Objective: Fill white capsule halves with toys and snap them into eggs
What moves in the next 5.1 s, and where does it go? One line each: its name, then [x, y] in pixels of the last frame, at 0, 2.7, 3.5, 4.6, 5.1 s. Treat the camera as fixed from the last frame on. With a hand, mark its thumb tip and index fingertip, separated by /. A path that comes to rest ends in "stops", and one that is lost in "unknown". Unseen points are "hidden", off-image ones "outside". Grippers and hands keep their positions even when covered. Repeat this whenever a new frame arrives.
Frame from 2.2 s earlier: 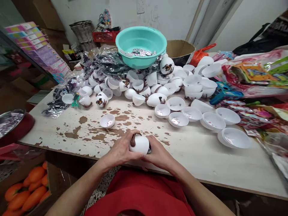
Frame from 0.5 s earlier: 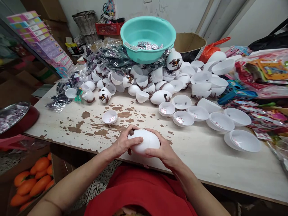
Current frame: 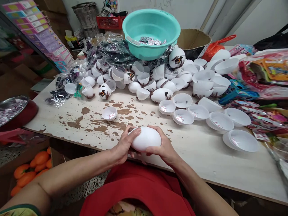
green toy in clear bag: [78, 92] hidden [163, 138] [200, 153] [218, 159]
right hand: [144, 149]/[149, 128] [189, 168]/[215, 141] [167, 124]/[165, 123] [186, 127]/[177, 127] unknown

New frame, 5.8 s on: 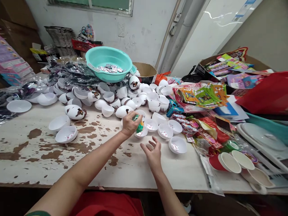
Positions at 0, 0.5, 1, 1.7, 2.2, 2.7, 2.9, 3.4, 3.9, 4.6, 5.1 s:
green toy in clear bag: [139, 124] [124, 153] [115, 157] [110, 156] [114, 153] [112, 154] [112, 155] [113, 156] [112, 155] [110, 154] [108, 153]
plain white capsule half: [141, 133] [126, 159] [116, 164] hidden hidden hidden [109, 160] [110, 162] [109, 161] [112, 158] [114, 155]
white capsule top with brown print: [108, 111] [108, 111] [108, 111] [108, 111] [108, 111] [108, 111] [108, 110] [100, 141] [99, 147] [106, 154] [99, 154]
left hand: [141, 116]/[139, 120] [129, 147]/[127, 147] [115, 144]/[114, 143] [115, 153]/[113, 153] [117, 147]/[119, 147] [120, 148]/[127, 140] [112, 117]/[114, 113] [91, 131]/[94, 129] [97, 155]/[102, 139] [104, 159]/[107, 143] [98, 160]/[99, 144]
right hand: [143, 142]/[152, 136] [117, 163]/[124, 145] [109, 166]/[115, 148] [109, 159]/[113, 146] [106, 163]/[110, 145] unknown

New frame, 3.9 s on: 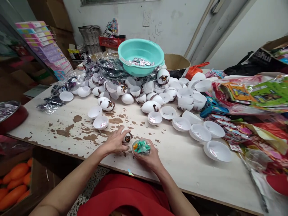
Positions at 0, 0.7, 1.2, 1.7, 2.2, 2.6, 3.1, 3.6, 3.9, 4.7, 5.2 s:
green toy in clear bag: [142, 147] [141, 146] [140, 145] [138, 150] [139, 151] [142, 149] [150, 143] [146, 149] [148, 149] hidden hidden
plain white capsule half: [139, 152] [142, 150] [145, 147] [145, 152] [145, 154] [150, 151] [155, 151] [150, 156] [151, 153] [155, 155] [154, 156]
white capsule top with brown print: [126, 137] [135, 145] [130, 144] [128, 145] [130, 146] [131, 149] [138, 150] [133, 154] [135, 152] stops
left hand: [127, 144]/[131, 131] [137, 150]/[138, 136] [133, 150]/[132, 135] [131, 148]/[132, 137] [133, 147]/[132, 136] [133, 155]/[132, 140] [136, 170]/[141, 143] [141, 161]/[140, 143] [141, 156]/[142, 142] [145, 157]/[145, 142] [145, 153]/[145, 141]
right hand: [135, 151]/[140, 140] [135, 152]/[138, 138] [138, 152]/[140, 139] [139, 154]/[139, 140] [142, 151]/[140, 140] [145, 154]/[144, 139] [153, 151]/[146, 138] [145, 157]/[143, 142] [147, 156]/[143, 139] [146, 164]/[147, 140] [145, 163]/[146, 138]

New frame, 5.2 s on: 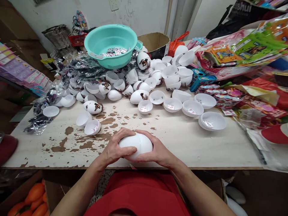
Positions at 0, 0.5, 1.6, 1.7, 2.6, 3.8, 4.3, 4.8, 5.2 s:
plain white capsule half: [146, 148] [145, 146] [145, 141] [148, 142] outside outside hidden hidden hidden
white capsule top with brown print: [129, 146] [128, 146] [131, 141] [134, 142] outside outside hidden hidden hidden
white capsule half with sachet: [145, 107] [145, 107] [145, 107] [145, 107] [145, 107] [145, 107] [145, 107] [146, 108] [137, 128]
left hand: [136, 148]/[135, 136] [136, 151]/[134, 135] [134, 134]/[133, 128] [135, 134]/[135, 132] [145, 124]/[141, 121] unknown
right hand: [137, 158]/[136, 132] [140, 149]/[139, 134] [141, 148]/[144, 129] [135, 159]/[147, 132] outside outside unknown

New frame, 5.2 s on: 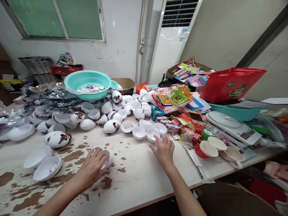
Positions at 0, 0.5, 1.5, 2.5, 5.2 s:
white capsule half with sachet: [106, 159] [96, 158] stops
white capsule half with sachet: [139, 133] [131, 145] [118, 162] [115, 163] [118, 162]
white capsule half with sachet: [153, 135] [149, 143] [136, 156] [136, 173] hidden
white capsule half with sachet: [166, 146] [165, 147] [150, 163] stops
white capsule half with sachet: [161, 128] [161, 128] [157, 131] [147, 146] [149, 144]
white egg with brown print: [112, 126] [112, 126] [108, 126] [98, 139] [98, 139]
left hand: [107, 164]/[110, 157] [128, 152]/[128, 154] [111, 132]/[117, 125] [125, 180]/[129, 172] [66, 109]/[64, 99]
right hand: [154, 143]/[154, 137] [157, 151]/[153, 153] [158, 138]/[158, 139] [154, 149]/[149, 149] [98, 101]/[103, 103]

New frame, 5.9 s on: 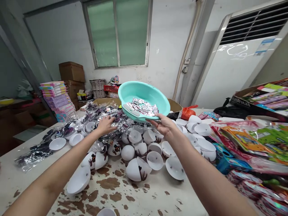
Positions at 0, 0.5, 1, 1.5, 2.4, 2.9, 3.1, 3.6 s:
teal basin of sachets: [144, 101] [156, 102] [157, 104] [142, 114] [133, 123] stops
dark toy in clear bag: hidden hidden hidden hidden [123, 149] outside outside outside
left hand: [116, 127]/[116, 120] [126, 139]/[125, 132] [144, 123]/[139, 115] unknown
right hand: [154, 115]/[154, 111] [166, 113]/[167, 109] [171, 114]/[171, 111] [153, 121]/[153, 118] [121, 153]/[130, 139] outside/[153, 195] outside/[153, 206] outside/[148, 206]

